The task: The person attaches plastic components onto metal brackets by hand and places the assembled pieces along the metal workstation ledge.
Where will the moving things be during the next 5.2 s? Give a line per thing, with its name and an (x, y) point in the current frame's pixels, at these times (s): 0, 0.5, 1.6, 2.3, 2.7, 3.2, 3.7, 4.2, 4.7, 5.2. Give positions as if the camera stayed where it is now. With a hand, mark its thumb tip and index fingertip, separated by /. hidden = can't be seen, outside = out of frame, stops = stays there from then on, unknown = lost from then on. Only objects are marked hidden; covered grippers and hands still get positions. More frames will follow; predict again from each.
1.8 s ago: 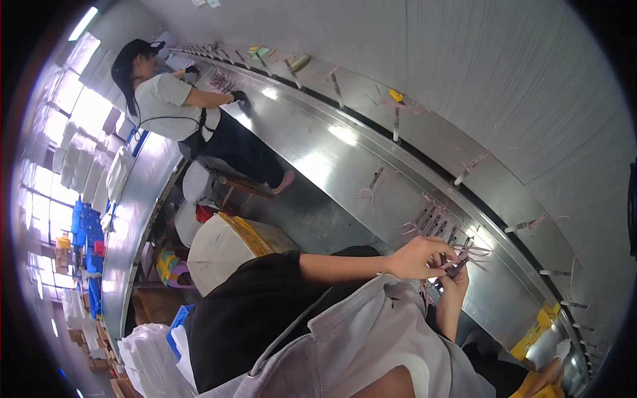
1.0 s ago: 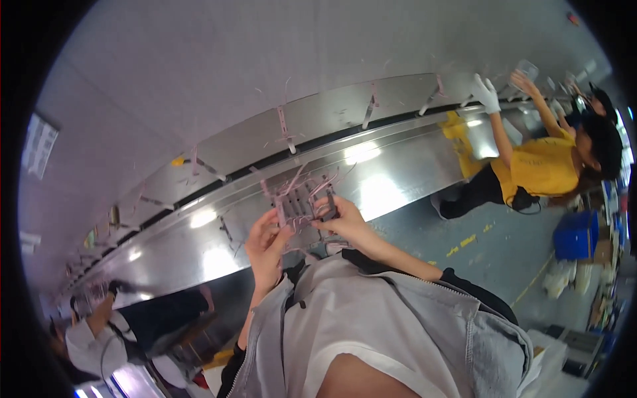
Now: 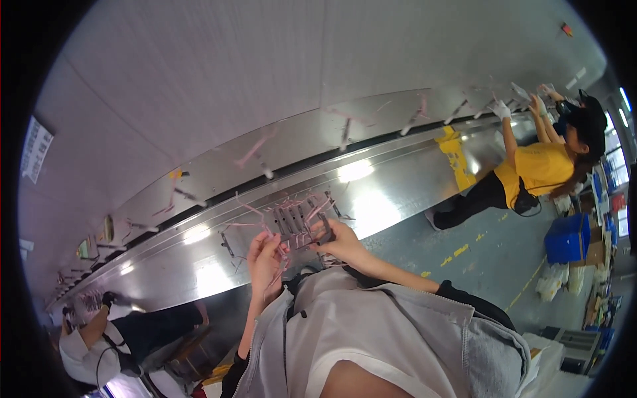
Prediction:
bunch of metal brackets with pink prongs: (322, 229) (244, 250) (141, 301) (107, 308) (96, 310) (84, 313) (76, 317) (69, 320) (62, 322) (59, 323)
metal bracket with pink prongs: (273, 237) (194, 257) (112, 296) (89, 305) (81, 306) (73, 309) (67, 314) (63, 318) (59, 320) (57, 323)
left hand: (273, 239)/(268, 233) (196, 261)/(192, 252) (115, 302)/(114, 293) (90, 308)/(89, 301) (81, 310)/(81, 303) (75, 313)/(74, 308) (68, 317)/(67, 312) (64, 321)/(63, 316) (59, 323)/(58, 318) (57, 324)/(56, 320)
right hand: (311, 248)/(313, 232) (232, 266)/(235, 248) (137, 309)/(138, 298) (104, 313)/(105, 305) (94, 315)/(94, 307) (83, 317)/(83, 311) (75, 321)/(75, 315) (69, 324)/(68, 318) (62, 325)/(61, 320) (59, 325)/(59, 321)

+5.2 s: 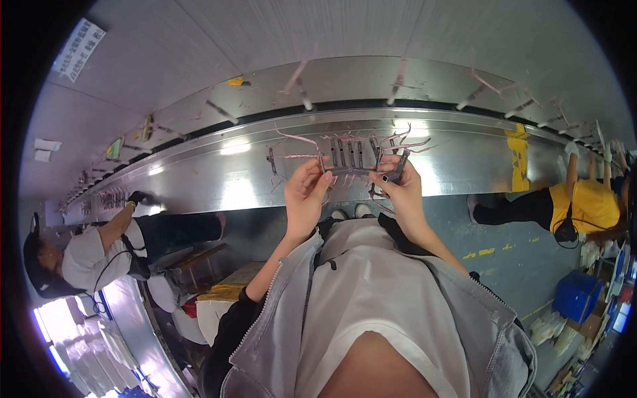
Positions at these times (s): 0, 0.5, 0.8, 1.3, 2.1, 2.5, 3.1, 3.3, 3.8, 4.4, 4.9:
bunch of metal brackets with pink prongs: (393, 170) (271, 192) (215, 204) (149, 214) (93, 217) (80, 217) (71, 215) (69, 214) (62, 216) (56, 220) (56, 220)
metal bracket with pink prongs: (327, 170) (228, 200) (187, 211) (134, 220) (86, 223) (73, 223) (66, 220) (64, 220) (59, 221) stops
left hand: (330, 176)/(325, 160) (227, 204)/(226, 190) (185, 216)/(184, 204) (134, 224)/(133, 215) (86, 224)/(86, 217) (73, 223)/(73, 217) (65, 221)/(65, 215) (63, 221)/(63, 216) (59, 222)/(59, 218) stops
right hand: (373, 178)/(382, 160) (256, 203)/(263, 187) (203, 214)/(211, 199) (145, 222)/(149, 210) (92, 223)/(95, 213) (79, 222)/(81, 213) (70, 219)/(72, 211) (68, 219)/(70, 211) (62, 220)/(63, 213) (56, 223)/(57, 217) (56, 223)/(57, 217)

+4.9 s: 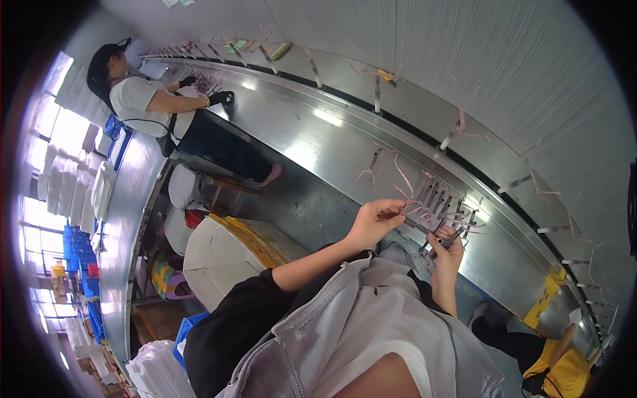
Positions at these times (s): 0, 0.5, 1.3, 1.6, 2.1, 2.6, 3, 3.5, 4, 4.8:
bunch of metal brackets with pink prongs: (446, 237) (394, 187) (299, 131) (269, 122) (239, 104) (212, 94) (199, 85) (187, 75) (177, 71) (164, 68)
metal bracket with pink prongs: (404, 218) (353, 172) (272, 126) (250, 116) (226, 91) (226, 89) (287, 121) stops
metal bracket with pink prongs: (374, 160) (374, 160) (374, 160) (374, 160) (374, 160) (374, 160) (374, 160) (374, 160) (192, 70) (174, 64)
left hand: (400, 218)/(403, 205) (349, 171)/(351, 160) (268, 125)/(272, 118) (247, 117)/(251, 109) (224, 89)/(231, 88) (225, 83)/(230, 88) (218, 77)/(222, 83) (199, 74)/(199, 72) (193, 72)/(196, 71) (173, 61)/(175, 59)
right hand: (431, 236)/(442, 227) (378, 186)/(391, 179) (286, 134)/(297, 128) (260, 123)/(270, 117) (232, 105)/(241, 102) (208, 94)/(216, 91) (196, 85)/(202, 83) (184, 75)/(190, 72) (175, 73)/(180, 69) (162, 68)/(167, 66)

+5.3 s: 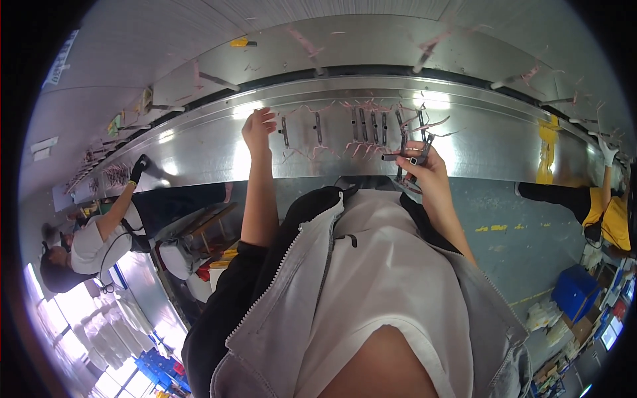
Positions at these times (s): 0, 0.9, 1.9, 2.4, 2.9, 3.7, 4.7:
bunch of metal brackets with pink prongs: (415, 155) (237, 163) (133, 177) (117, 179) (110, 182) (97, 187) (87, 194)
metal bracket with pink prongs: (285, 131) (201, 147) (121, 214) (101, 195) (110, 186) (118, 188) (105, 191)
left hand: (261, 111)/(271, 110) (196, 145)/(206, 144) (120, 215)/(120, 212) (99, 197)/(102, 192) (109, 186)/(110, 185) (116, 189)/(116, 190) (104, 193)/(104, 194)
right hand: (401, 158)/(407, 143) (227, 167)/(234, 153) (129, 182)/(133, 172) (115, 184)/(118, 175) (108, 185)/(111, 178) (96, 190)/(98, 184) (86, 197)/(88, 191)

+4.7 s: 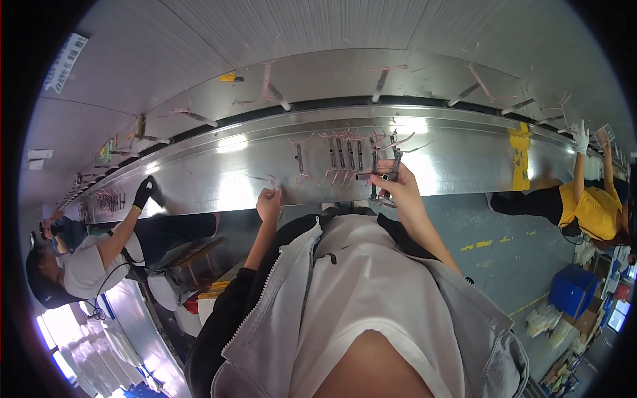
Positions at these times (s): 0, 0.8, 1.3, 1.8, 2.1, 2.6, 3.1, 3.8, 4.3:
bunch of metal brackets with pink prongs: (387, 172) (252, 183) (188, 191) (149, 196) (134, 203) (115, 206) (102, 209) (88, 209) (81, 211)
metal bracket with pink prongs: (274, 189) (209, 188) (179, 192) (158, 198) (147, 202) (132, 205) (118, 210) (105, 218) (100, 232)
left hand: (279, 191)/(275, 196) (212, 191)/(209, 194) (182, 195)/(180, 197) (159, 200)/(160, 202) (148, 202)/(150, 204) (133, 205)/(135, 206) (119, 211)/(120, 210) (105, 216)/(106, 216) (101, 228)/(101, 228)
right hand: (375, 180)/(379, 165) (240, 190)/(249, 175) unknown

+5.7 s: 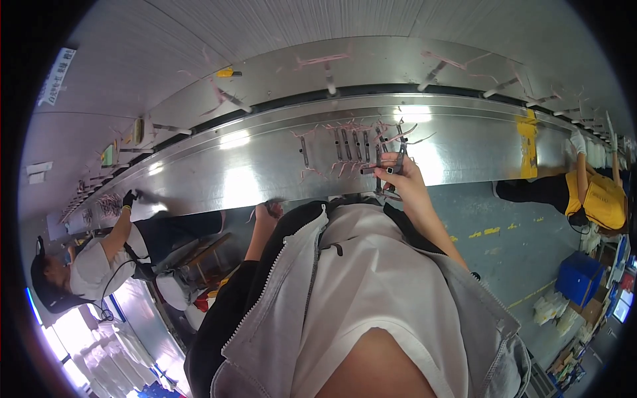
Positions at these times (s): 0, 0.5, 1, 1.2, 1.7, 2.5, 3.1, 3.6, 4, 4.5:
bunch of metal brackets with pink prongs: (391, 165) (295, 175) (211, 189) (191, 194) (151, 206) (115, 216) (103, 225) (95, 227) (90, 227) (85, 229)
metal bracket with pink prongs: (271, 207) (226, 214) (192, 222) (177, 225) (150, 217) (128, 218) (118, 223) (110, 227) (106, 229) (100, 232)
left hand: (263, 199)/(271, 201) (219, 204)/(224, 208) (190, 216)/(193, 217) (179, 221)/(183, 220) (151, 217)/(151, 217) (130, 221)/(128, 219) (117, 226)/(117, 224) (110, 229)/(110, 227) (106, 231)/(107, 229) (100, 234)/(101, 233)
right hand: (378, 172)/(382, 157) (281, 182)/(289, 166) (203, 196)/(210, 181) (184, 202)/(190, 188) (147, 213)/(151, 202) (113, 221)/(116, 212) (102, 229)/(104, 222) (94, 230)/(95, 224) (89, 231)/(90, 225) (84, 232)/(85, 227)

